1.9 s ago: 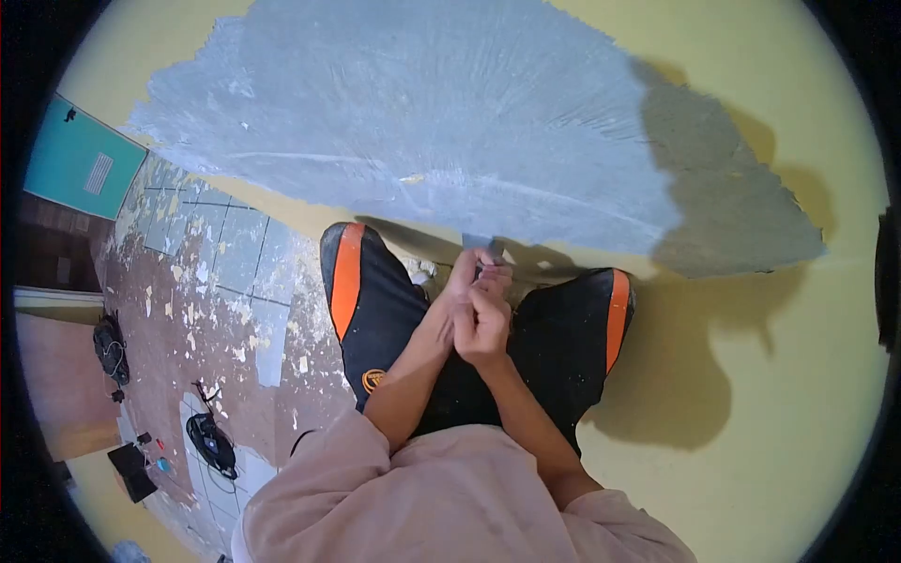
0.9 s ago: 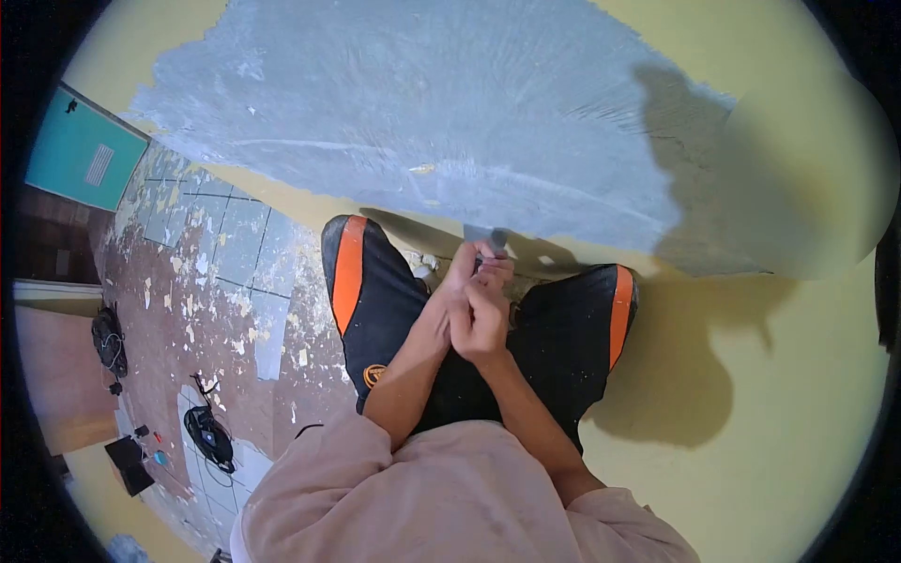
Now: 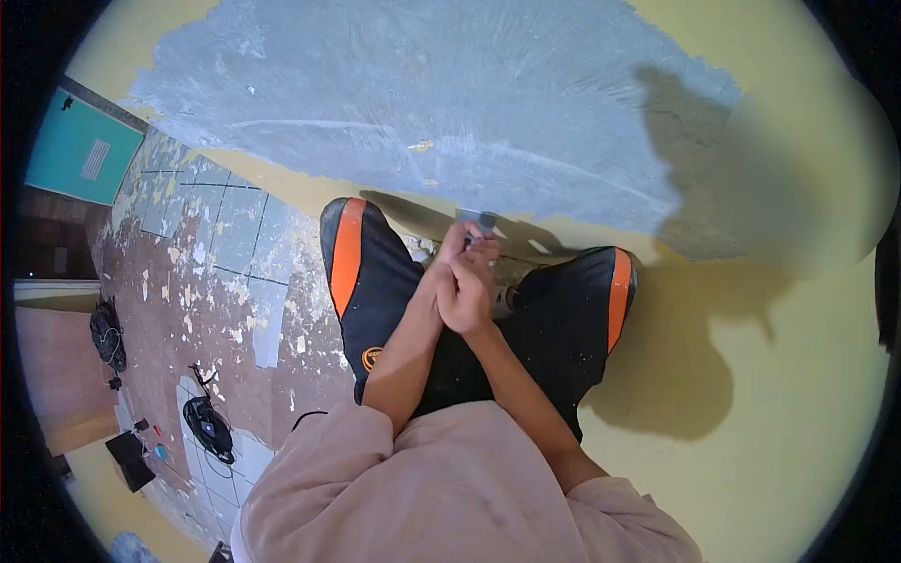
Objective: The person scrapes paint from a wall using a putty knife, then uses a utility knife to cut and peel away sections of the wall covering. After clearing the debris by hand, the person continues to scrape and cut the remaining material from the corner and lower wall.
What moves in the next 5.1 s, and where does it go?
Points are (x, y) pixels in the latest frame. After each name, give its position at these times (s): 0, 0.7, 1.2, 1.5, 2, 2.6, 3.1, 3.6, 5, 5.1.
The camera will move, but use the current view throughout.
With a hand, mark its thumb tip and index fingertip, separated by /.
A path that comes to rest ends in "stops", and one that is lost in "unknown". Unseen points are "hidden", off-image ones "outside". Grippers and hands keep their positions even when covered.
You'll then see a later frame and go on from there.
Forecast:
putty knife with black and yellow handle: (469, 232) (479, 229) (547, 248) (526, 249) (528, 248) (525, 248) (520, 250) (529, 246) (533, 258) (536, 261)
left hand: (467, 228)/(475, 232) (486, 237)/(488, 241) (553, 250)/(551, 254) (536, 247)/(530, 253) (538, 247)/(533, 249) (533, 248)/(529, 252) (538, 253)/(534, 254) (535, 250)/(533, 251) (544, 259)/(542, 259) (545, 258)/(543, 258)
right hand: (450, 266)/(455, 272) (457, 266)/(465, 278) (538, 294)/(535, 304) (528, 271)/(523, 284) (519, 282)/(519, 292) (516, 285)/(516, 286) (509, 285)/(511, 289) (512, 292)/(512, 302) (513, 310)/(516, 319) (519, 311)/(522, 323)

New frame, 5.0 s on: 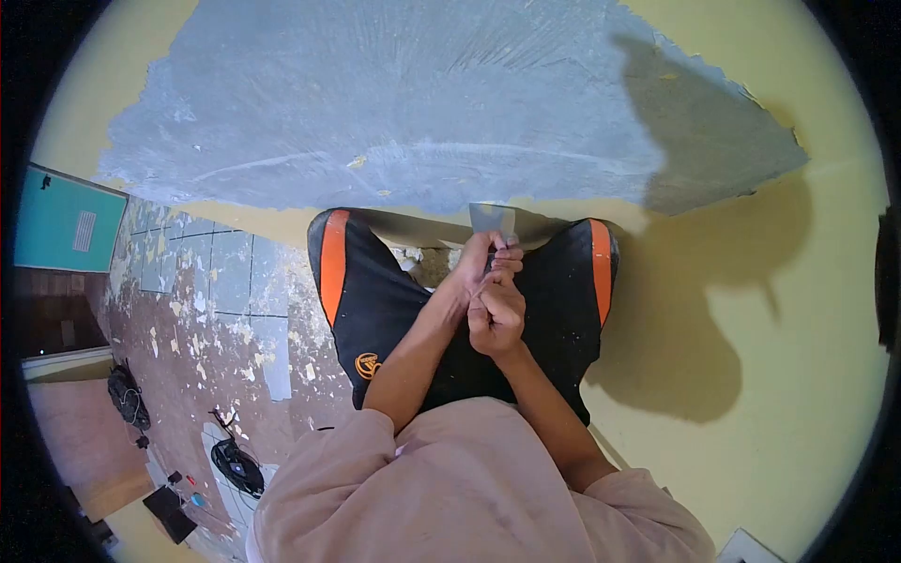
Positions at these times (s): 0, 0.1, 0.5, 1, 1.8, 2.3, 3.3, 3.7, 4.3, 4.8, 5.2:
putty knife with black and yellow handle: (491, 245) (495, 247) (510, 258) (484, 242) (483, 229) (497, 253) (485, 243) (480, 246) (476, 246) (481, 249) (484, 252)
left hand: (506, 244)/(505, 244) (507, 242)/(506, 243) (523, 258)/(525, 257) (501, 240)/(504, 240) (495, 225)/(496, 228) (507, 243)/(507, 250) (503, 229)/(517, 235) (489, 228)/(508, 237) (484, 230)/(500, 237) (496, 230)/(508, 239) (500, 237)/(511, 242)
right hand: (477, 300)/(483, 308) (482, 300)/(489, 311) (504, 315)/(509, 328) (478, 301)/(489, 310) (479, 281)/(486, 289) (501, 296)/(505, 296) (484, 269)/(482, 281) (473, 266)/(471, 279) (471, 265)/(470, 265) (480, 269)/(477, 279) (483, 274)/(480, 288)

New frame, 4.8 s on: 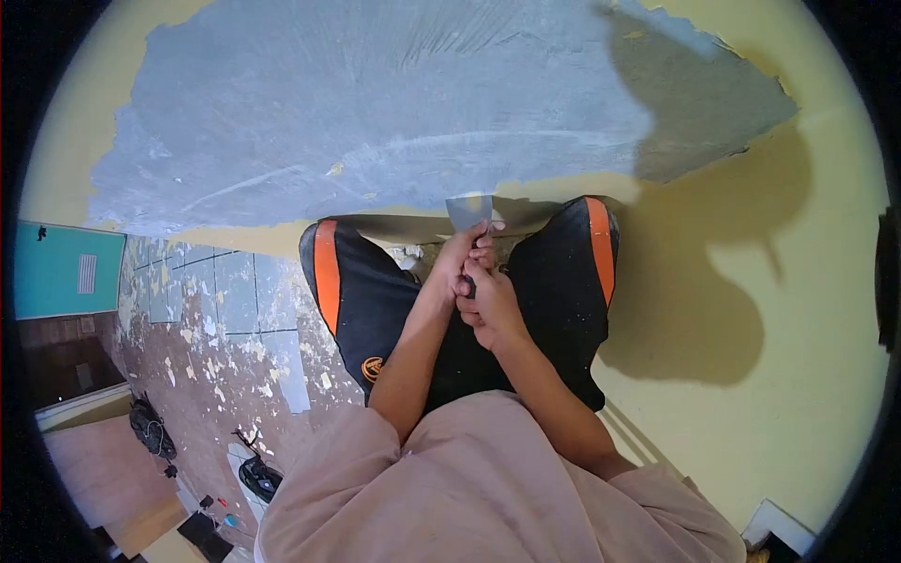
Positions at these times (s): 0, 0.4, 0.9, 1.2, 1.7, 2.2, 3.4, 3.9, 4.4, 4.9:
putty knife with black and yellow handle: (472, 239) (474, 242) (525, 251) (510, 233) (509, 242) (494, 217) (479, 227) (470, 237) (508, 239) (509, 232)
left hand: (486, 218)/(499, 226) (490, 225)/(503, 228) (508, 225)/(530, 240) (508, 207)/(523, 214) (506, 218)/(513, 223) (505, 201)/(502, 213) (492, 218)/(505, 207) (482, 222)/(494, 214) (515, 217)/(535, 226) (517, 211)/(536, 218)
right hand: (472, 261)/(470, 270) (474, 265)/(473, 280) (542, 279)/(543, 264) (523, 261)/(523, 235) (516, 268)/(515, 247) (502, 239)/(501, 224) (474, 259)/(481, 244) (463, 261)/(471, 246) (511, 266)/(512, 244) (510, 257)/(509, 233)

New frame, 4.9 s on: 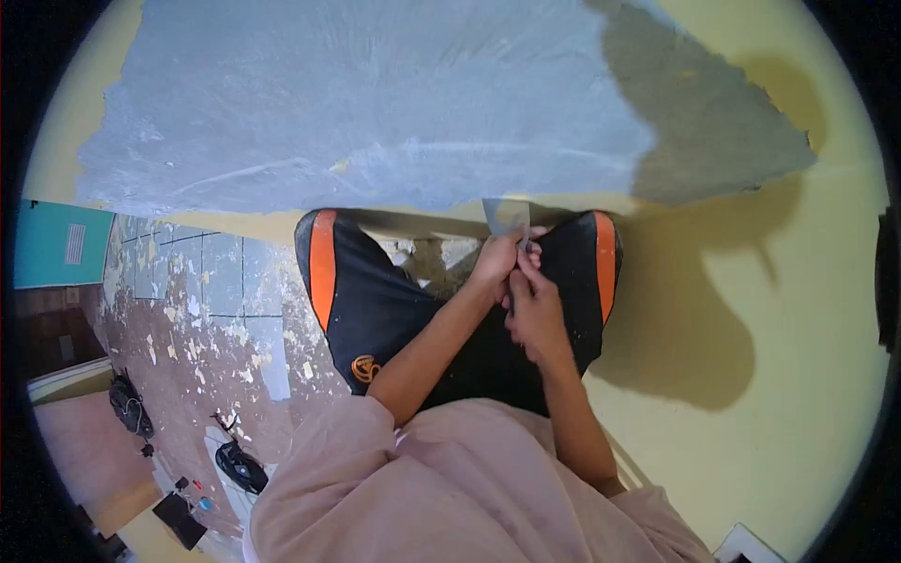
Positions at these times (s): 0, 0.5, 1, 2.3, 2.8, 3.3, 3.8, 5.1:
putty knife with black and yellow handle: (514, 246) (524, 269) (519, 242) (498, 233) (515, 249) (502, 265) (481, 263) (481, 260)
left hand: (523, 226)/(542, 234) (504, 228)/(521, 240) (489, 216)/(523, 223) (513, 230)/(524, 223) (513, 225)/(529, 234) (488, 222)/(515, 235) (472, 233)/(485, 245) (477, 231)/(484, 247)
right hand: (514, 274)/(514, 249) (535, 299)/(544, 258) (536, 266)/(535, 240) (505, 263)/(505, 244) (520, 286)/(523, 257) (517, 271)/(514, 267) (489, 273)/(471, 287) (489, 269)/(470, 281)

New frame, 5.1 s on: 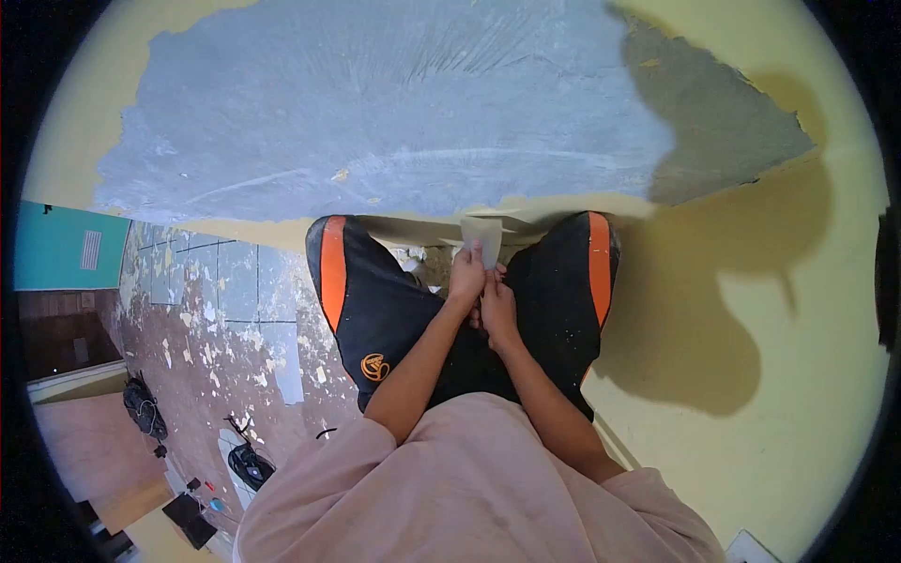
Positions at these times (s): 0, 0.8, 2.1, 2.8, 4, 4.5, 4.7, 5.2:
putty knife with black and yellow handle: (483, 263) (478, 260) (594, 241) (428, 207) (239, 193) (158, 216) (148, 214) (133, 209)
left hand: (478, 236)/(486, 251) (470, 226)/(487, 241) (568, 268)/(573, 258) (372, 170)/(400, 166) (185, 162)/(226, 160) (127, 175)/(153, 178) (119, 177)/(143, 179) (112, 181)/(130, 182)
right hand: (490, 272)/(472, 285) (479, 263)/(464, 281) (604, 257)/(583, 257) (453, 255)/(453, 197) (266, 215)/(269, 179) (158, 247)/(173, 194) (152, 248)/(165, 194) (138, 244)/(143, 198)

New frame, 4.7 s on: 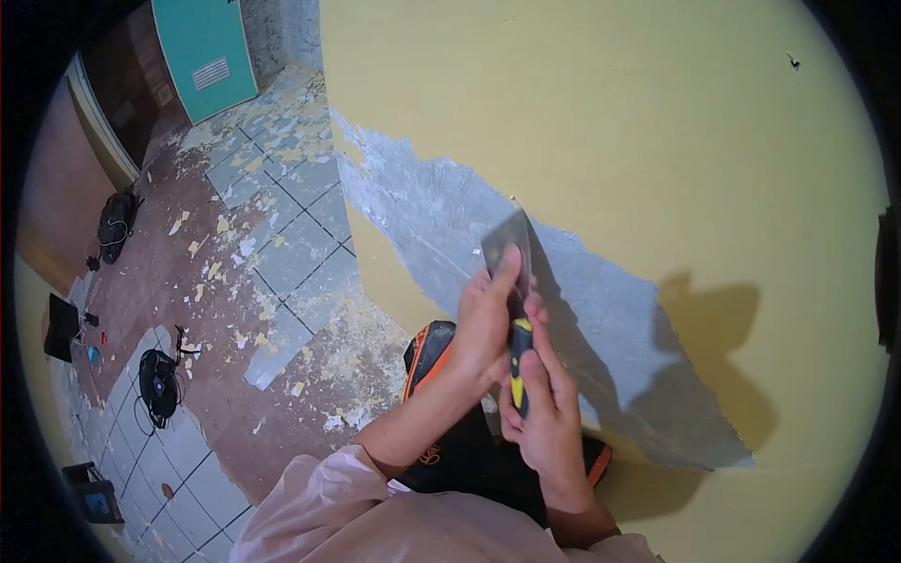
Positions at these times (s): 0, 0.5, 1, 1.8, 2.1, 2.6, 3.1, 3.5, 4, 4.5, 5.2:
putty knife with black and yellow handle: (518, 312) (496, 279) (500, 305) (447, 268) (443, 252) (483, 304) (496, 411) (397, 423) (419, 450) (492, 365) (427, 321)
left hand: (512, 247)/(523, 276) (480, 216)/(500, 249) (494, 232)/(504, 273) (438, 199)/(456, 229) (433, 190)/(449, 218) (471, 242)/(487, 273) (481, 364)/(496, 376) (358, 379)/(382, 389) (382, 404)/(403, 403) (481, 331)/(495, 345) (416, 288)/(429, 307)
right hand: (527, 354)/(533, 313) (502, 326)/(507, 283) (499, 337)/(505, 297) (441, 285)/(447, 245) (437, 271)/(444, 232) (489, 337)/(496, 303) (501, 438)/(509, 406) (409, 458)/(414, 409) (444, 482)/(424, 430) (495, 388)/(494, 366) (427, 337)/(430, 316)

